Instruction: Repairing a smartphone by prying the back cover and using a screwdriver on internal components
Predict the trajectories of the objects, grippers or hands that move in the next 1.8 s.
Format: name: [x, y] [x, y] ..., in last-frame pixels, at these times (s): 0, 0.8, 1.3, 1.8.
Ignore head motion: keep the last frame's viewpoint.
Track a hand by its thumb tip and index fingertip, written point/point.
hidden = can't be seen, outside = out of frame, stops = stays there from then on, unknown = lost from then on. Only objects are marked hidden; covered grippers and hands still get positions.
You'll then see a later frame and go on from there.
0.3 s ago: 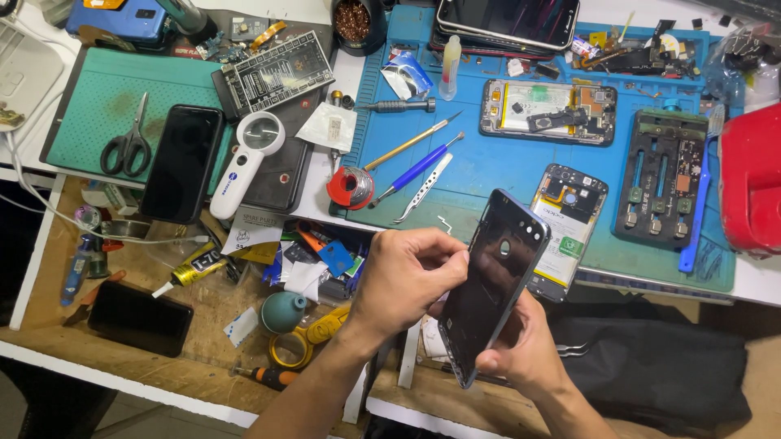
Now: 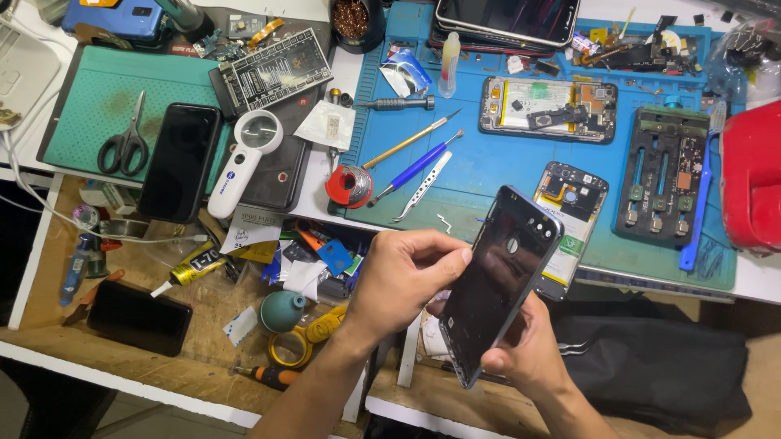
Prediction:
black smartphone with glossy back cover: [499, 283] [484, 289] [486, 287] [504, 280]
left hand: [468, 254]/[472, 264] [462, 244]/[468, 231] [460, 239]/[465, 239] [459, 244]/[469, 239]
right hand: [492, 361]/[479, 253] [476, 374]/[455, 281] [482, 364]/[453, 283] [502, 348]/[465, 263]

